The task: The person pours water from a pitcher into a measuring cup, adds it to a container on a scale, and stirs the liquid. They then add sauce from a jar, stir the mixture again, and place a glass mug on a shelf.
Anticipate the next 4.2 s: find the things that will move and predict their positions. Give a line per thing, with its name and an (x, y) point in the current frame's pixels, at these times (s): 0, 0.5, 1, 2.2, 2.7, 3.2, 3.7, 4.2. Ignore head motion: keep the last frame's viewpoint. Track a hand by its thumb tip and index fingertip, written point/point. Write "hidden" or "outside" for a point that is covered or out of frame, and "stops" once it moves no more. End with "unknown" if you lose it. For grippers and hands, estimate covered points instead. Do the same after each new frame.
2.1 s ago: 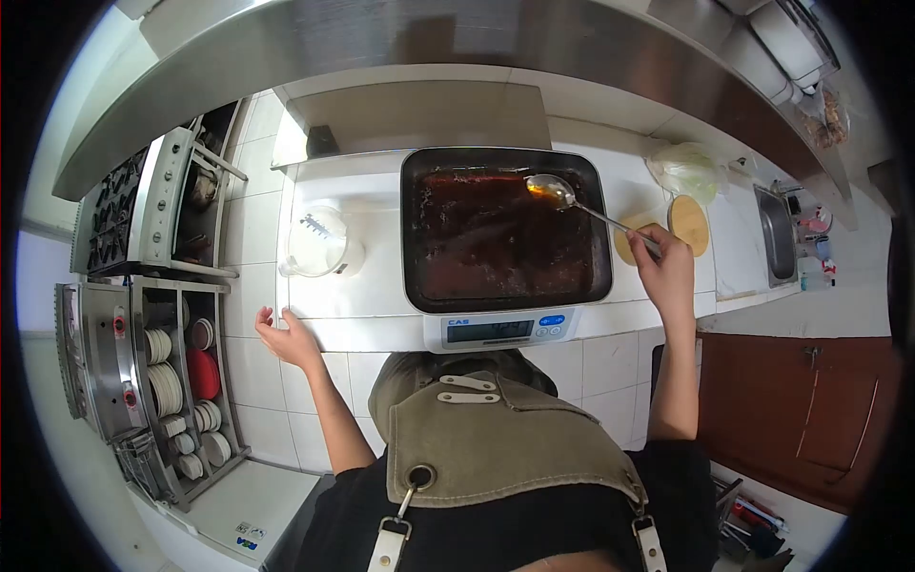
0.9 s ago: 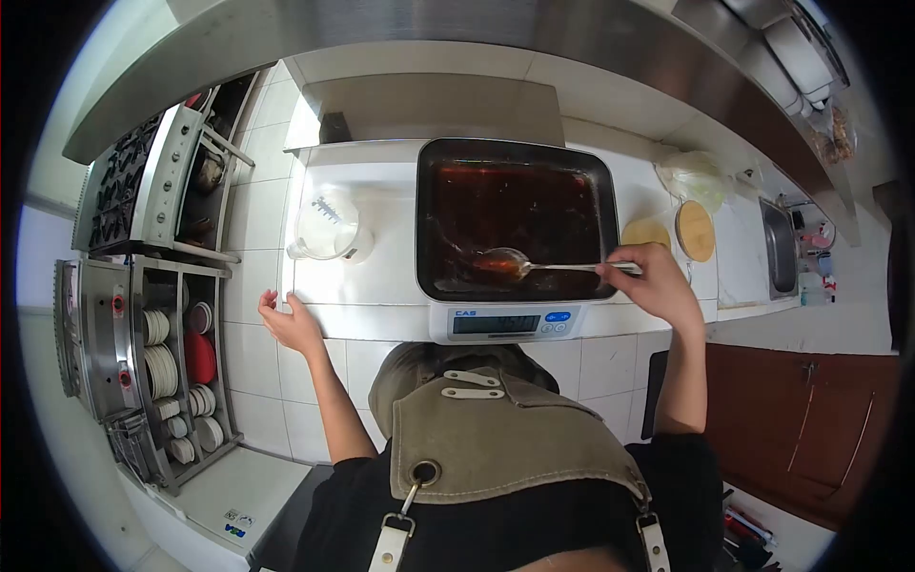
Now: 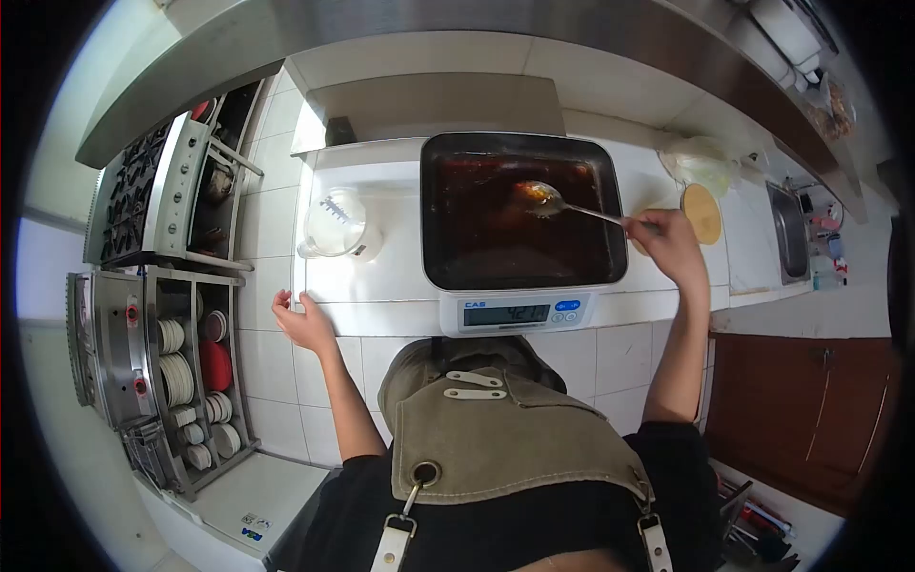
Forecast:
metal spoon: (578, 209) (558, 207) (546, 212) (588, 228) (591, 213) (595, 233) (571, 174) (510, 200)
right hand: (625, 227)/(630, 236) (614, 224)/(618, 235) (605, 222)/(610, 232) (636, 237)/(640, 239) (637, 224)/(641, 229) (645, 243)/(645, 242) (619, 186)/(623, 188) (565, 195)/(563, 195)

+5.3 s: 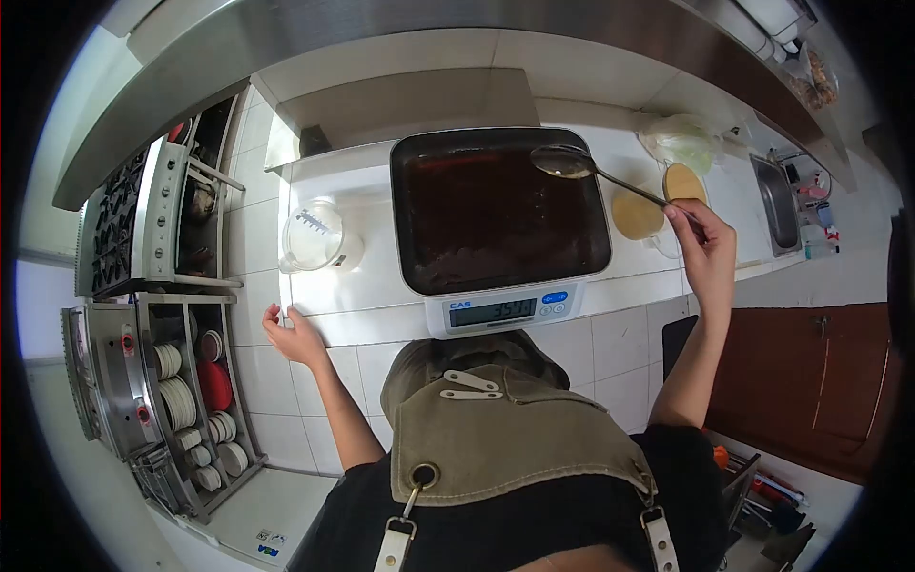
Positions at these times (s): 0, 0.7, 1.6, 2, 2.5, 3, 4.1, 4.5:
metal spoon: (608, 177) (570, 210) (498, 267) (507, 260) (572, 194) (590, 198) (582, 209) (573, 221)
right hand: (668, 208)/(667, 213) (618, 232)/(620, 235) (552, 268)/(554, 271) (569, 260)/(567, 268) (628, 227)/(627, 230) (649, 227)/(653, 228) (637, 248)/(634, 238) (600, 278)/(589, 286)

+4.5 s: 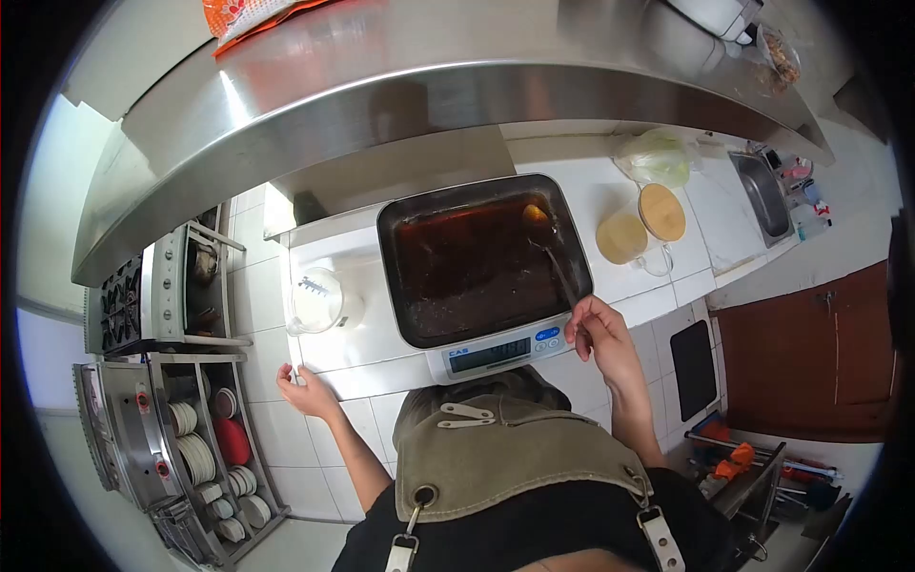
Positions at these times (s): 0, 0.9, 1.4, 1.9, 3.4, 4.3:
clear plastic measuring cup: (320, 300) (320, 300) (320, 300) (348, 361) (139, 358) (129, 190)
glass mug with wooden lid: (640, 226) (640, 226) (640, 244) (649, 306) (124, 281) (145, 131)
left hand: (299, 370)/(287, 368) (270, 367)/(271, 356) (330, 342)/(321, 333) (341, 395)/(344, 390) (129, 366)/(135, 372) (121, 199)/(123, 199)
right hand: (583, 311)/(574, 321) (670, 249)/(666, 247) (659, 265)/(653, 293) (676, 319)/(672, 350) (129, 275)/(141, 277) (149, 122)/(153, 128)

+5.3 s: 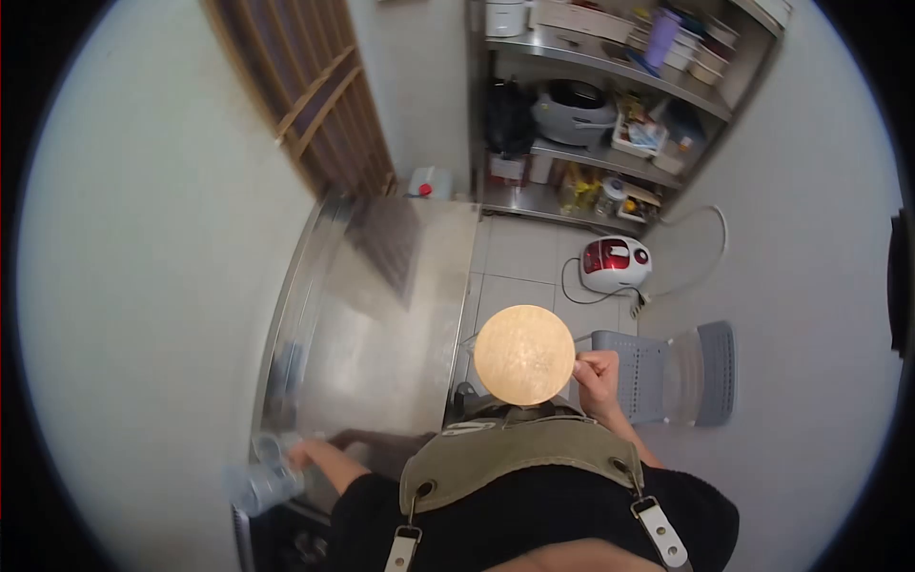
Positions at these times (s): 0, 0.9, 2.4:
glass mug with wooden lid: (525, 357) (632, 141) (724, 78)
left hand: (283, 454)/(285, 460) (427, 181)/(415, 175) (563, 162)/(558, 165)
right hand: (571, 363)/(594, 380) (663, 156)/(672, 174) (736, 86)/(731, 91)

